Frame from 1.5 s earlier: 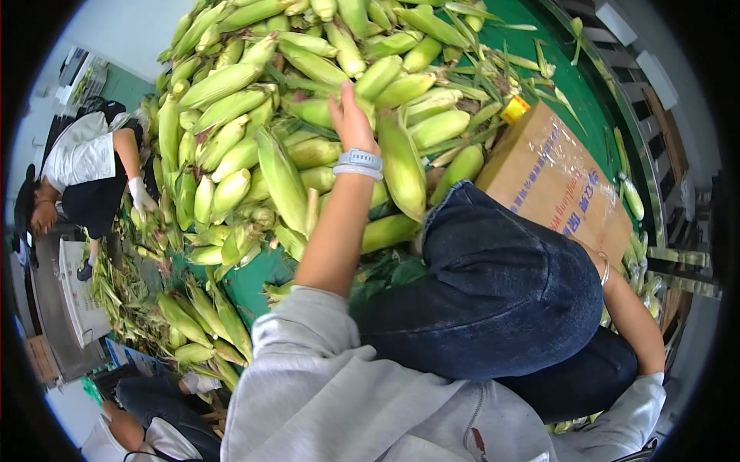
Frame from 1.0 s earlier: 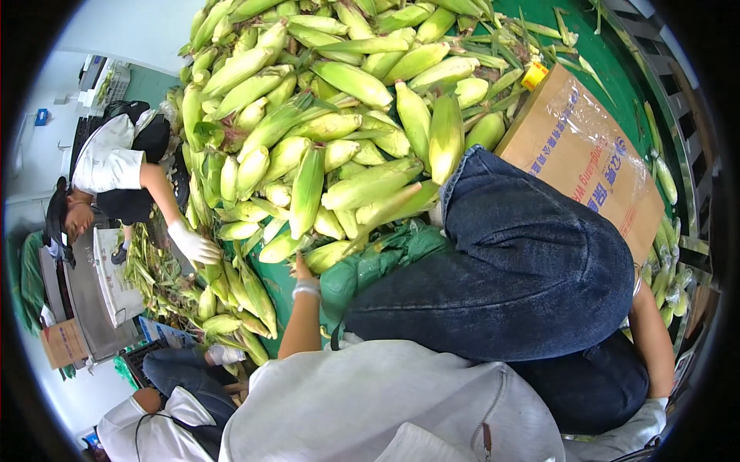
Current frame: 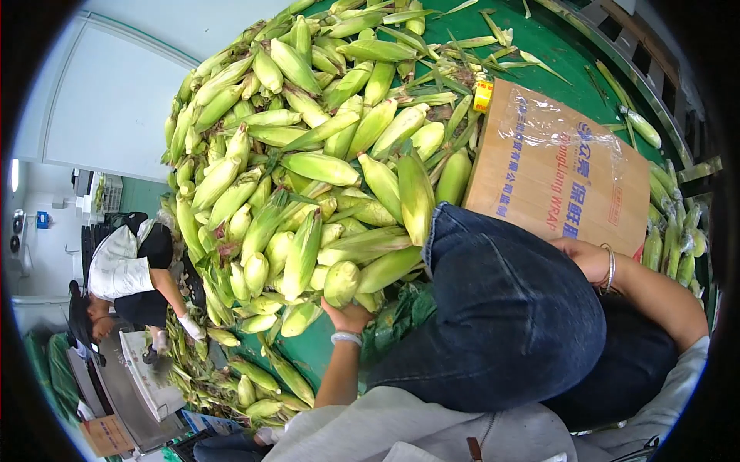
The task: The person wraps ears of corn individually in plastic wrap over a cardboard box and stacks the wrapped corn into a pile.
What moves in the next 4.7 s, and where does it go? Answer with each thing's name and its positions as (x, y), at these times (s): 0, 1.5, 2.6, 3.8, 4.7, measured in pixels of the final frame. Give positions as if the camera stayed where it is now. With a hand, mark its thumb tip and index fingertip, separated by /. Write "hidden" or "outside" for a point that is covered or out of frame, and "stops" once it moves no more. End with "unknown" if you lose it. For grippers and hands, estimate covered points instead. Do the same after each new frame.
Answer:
cardboard cling-wrap box: (561, 171) (561, 171) (563, 193) (541, 201) (541, 197)
clear plastic wrap film: (555, 133) (555, 133) (555, 133) (534, 145) (526, 155)
left hand: (321, 294)/(345, 276) (367, 148)/(363, 135) (568, 99)/(560, 72) (556, 136)/(542, 109) (440, 171)/(415, 160)
right hand: (541, 275)/(523, 266) (474, 320)/(501, 286) (626, 224)/(637, 238) (634, 285)/(626, 284) (607, 329)/(620, 327)

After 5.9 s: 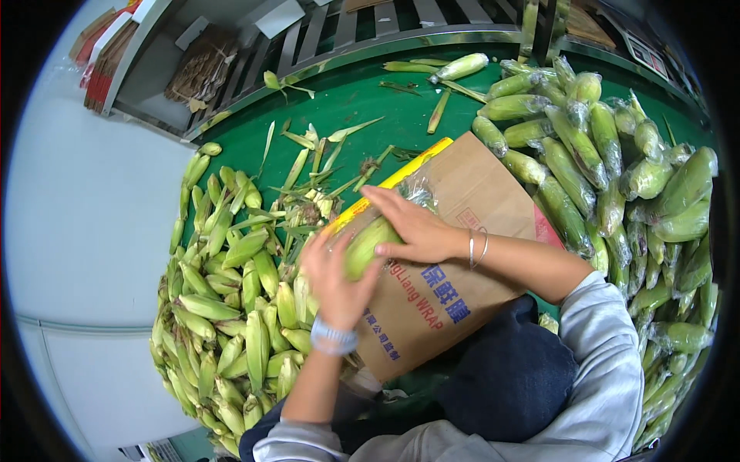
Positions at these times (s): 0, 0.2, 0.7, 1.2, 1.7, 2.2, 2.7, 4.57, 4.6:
yellow-green ear of corn: (368, 246) (345, 271) (364, 247) (415, 330) (377, 275) (382, 214) (364, 390) (551, 198) (578, 182)
clear plastic wrap film: (414, 196) (414, 196) (398, 226) (457, 254) (412, 219) (398, 178) (378, 218) (382, 236) (382, 236)
left hand: (377, 266)/(349, 252) (363, 291)/(326, 285) (347, 303)/(351, 308) (338, 388)/(349, 388) (426, 274)/(391, 256) (384, 235)/(366, 199) (346, 396)/(390, 359) (336, 327)/(326, 325) (338, 324)/(321, 328)
right hand: (379, 240)/(369, 192) (374, 271)/(337, 226) (397, 241)/(381, 203) (458, 336)/(430, 300) (374, 199)/(367, 189) (389, 179)/(382, 170) (398, 176)/(392, 169) (569, 272)/(549, 253) (585, 249)/(568, 236)

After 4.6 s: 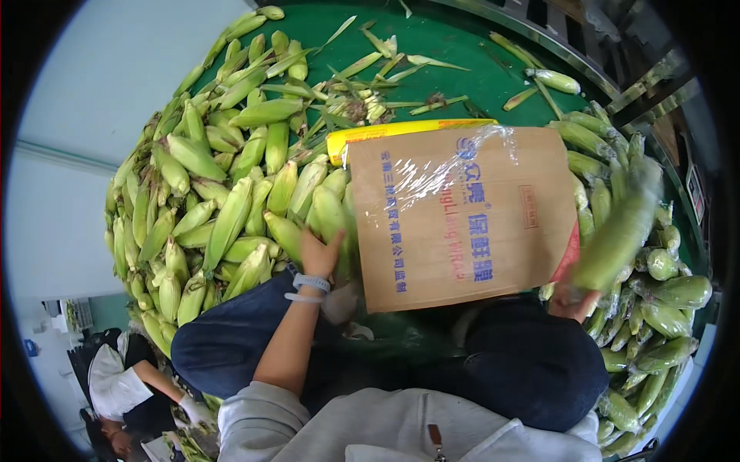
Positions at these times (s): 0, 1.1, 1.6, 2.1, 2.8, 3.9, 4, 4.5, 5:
green ear of corn: (331, 222) (503, 165) (485, 161) (503, 287) (499, 173) (425, 281) (445, 281) (652, 367) hidden
green ear of corn: hidden hidden hidden hidden hidden (327, 241) (327, 241) (352, 214) (345, 187)
clear plastic wrap film: (437, 167) hidden (411, 190) (493, 230) hidden (434, 174) stops
left hand: (343, 231)/(319, 229) (445, 190)/(457, 146) (375, 219)/(351, 205) (426, 360)/(423, 354) (461, 192)/(458, 160) (384, 241)/(376, 237) (415, 243)/(408, 254) (364, 229)/(346, 225) (342, 224)/(332, 222)
right hand: (597, 285)/(585, 268) (583, 154)/(562, 148) (441, 184)/(435, 146) (458, 314)/(448, 284) (475, 146)/(465, 134) (489, 250)/(482, 232) (504, 243)/(501, 239) (658, 326)/(659, 303) (496, 183)/(528, 179)

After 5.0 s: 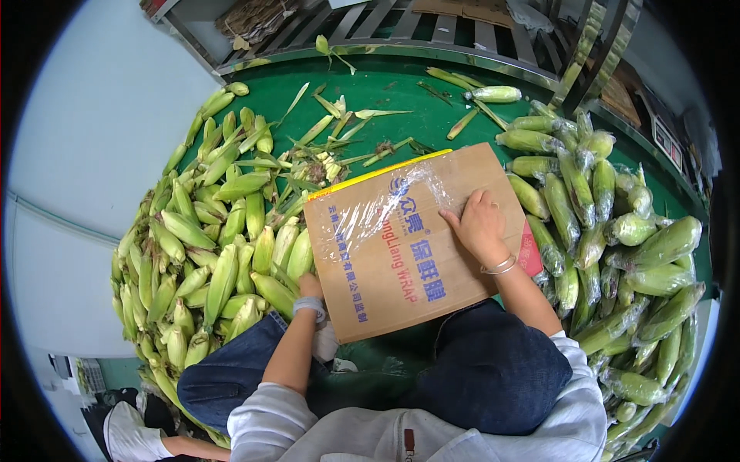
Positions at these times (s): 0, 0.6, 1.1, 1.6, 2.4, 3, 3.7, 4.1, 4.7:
green ear of corn: (315, 241) (285, 194) (435, 185) (390, 192) (413, 201) (349, 374) (367, 289) (638, 302) hidden
long green ear of corn: (221, 283) (221, 283) (221, 283) (221, 283) (221, 283) (221, 283) (221, 283) (225, 270) (391, 171)
clear plastic wrap film: (387, 208) (403, 206) (413, 211) (380, 227) (403, 197) (400, 210) (380, 216) (380, 216) (411, 201)
left hand: (327, 276)/(319, 276) (307, 219)/(264, 205) (417, 211)/(420, 175) (338, 262)/(330, 264) (422, 242)/(412, 185) (332, 389)/(373, 365) (370, 262)/(369, 265) (240, 284)/(216, 265) (380, 201)/(368, 162)
right hand: (444, 212)/(475, 200) (469, 211)/(479, 228) (427, 178)/(426, 163) (411, 207)/(408, 172) (427, 152)/(427, 144) (441, 179)/(440, 168) (441, 256)/(429, 249) (602, 282)/(612, 279) (461, 203)/(476, 202)

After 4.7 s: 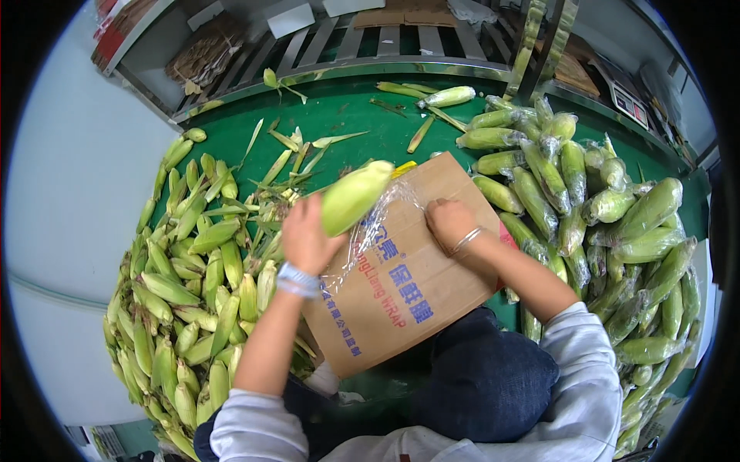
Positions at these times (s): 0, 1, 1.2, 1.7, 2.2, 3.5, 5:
long green ear of corn: (345, 202) (379, 249) (411, 319) (386, 230) (395, 352) (658, 266) hidden
tapered green ear of corn: (265, 343) (265, 343) (265, 343) (265, 343) (265, 343) (275, 344) (354, 218)
clear plastic wrap film: (372, 225) (359, 289) (396, 269) (375, 218) (357, 229) (363, 232) (351, 247)
left hand: (340, 233)/(320, 197) (306, 330)/(300, 336) (348, 354)/(357, 363) (397, 262)/(378, 216) (366, 368)/(380, 341) (271, 311)/(271, 317) (330, 282)/(320, 281)
right hand: (424, 215)/(439, 211) (398, 261)/(383, 227) (427, 330)/(405, 300) (362, 173)/(367, 160) (386, 192)/(384, 187) (611, 262)/(614, 262) (382, 228)/(364, 197)

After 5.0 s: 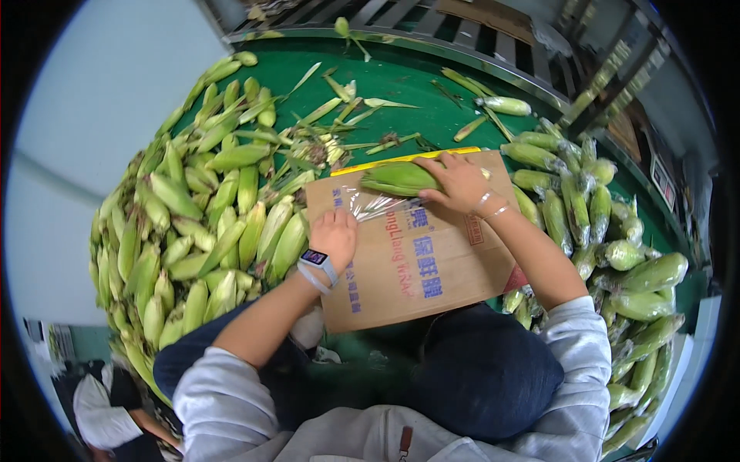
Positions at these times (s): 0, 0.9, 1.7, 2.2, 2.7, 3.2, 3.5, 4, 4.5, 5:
tapered green ear of corn: (405, 178) (412, 193) (329, 293) (363, 246) (575, 214) (612, 347) (602, 368) hidden hidden hidden
green ear of corn: (221, 298) (221, 298) (221, 298) (221, 298) (232, 286) (242, 276) (376, 180) (432, 192) (398, 196) (415, 244)
clear plastic wrap film: (382, 208) (402, 181) (418, 193) (418, 193) (418, 193) (418, 193) (430, 193) (422, 212) (381, 230) (403, 206)
left hand: (353, 234)/(343, 229) (437, 215)/(429, 179) (311, 298)/(335, 271) (313, 217)/(320, 219) (274, 249)/(263, 243) (235, 291)/(228, 272) (359, 207)/(340, 168) (398, 215)/(406, 173) (332, 257)/(329, 254) (427, 279)/(415, 257)
right hand: (422, 198)/(415, 164) (443, 159)/(448, 152) (376, 303)/(366, 273) (417, 258)/(420, 232) (523, 255)/(526, 258) (607, 291)/(607, 276) (468, 210)/(487, 211) (444, 174)/(437, 157) (414, 212)/(415, 179) (414, 226)/(414, 196)

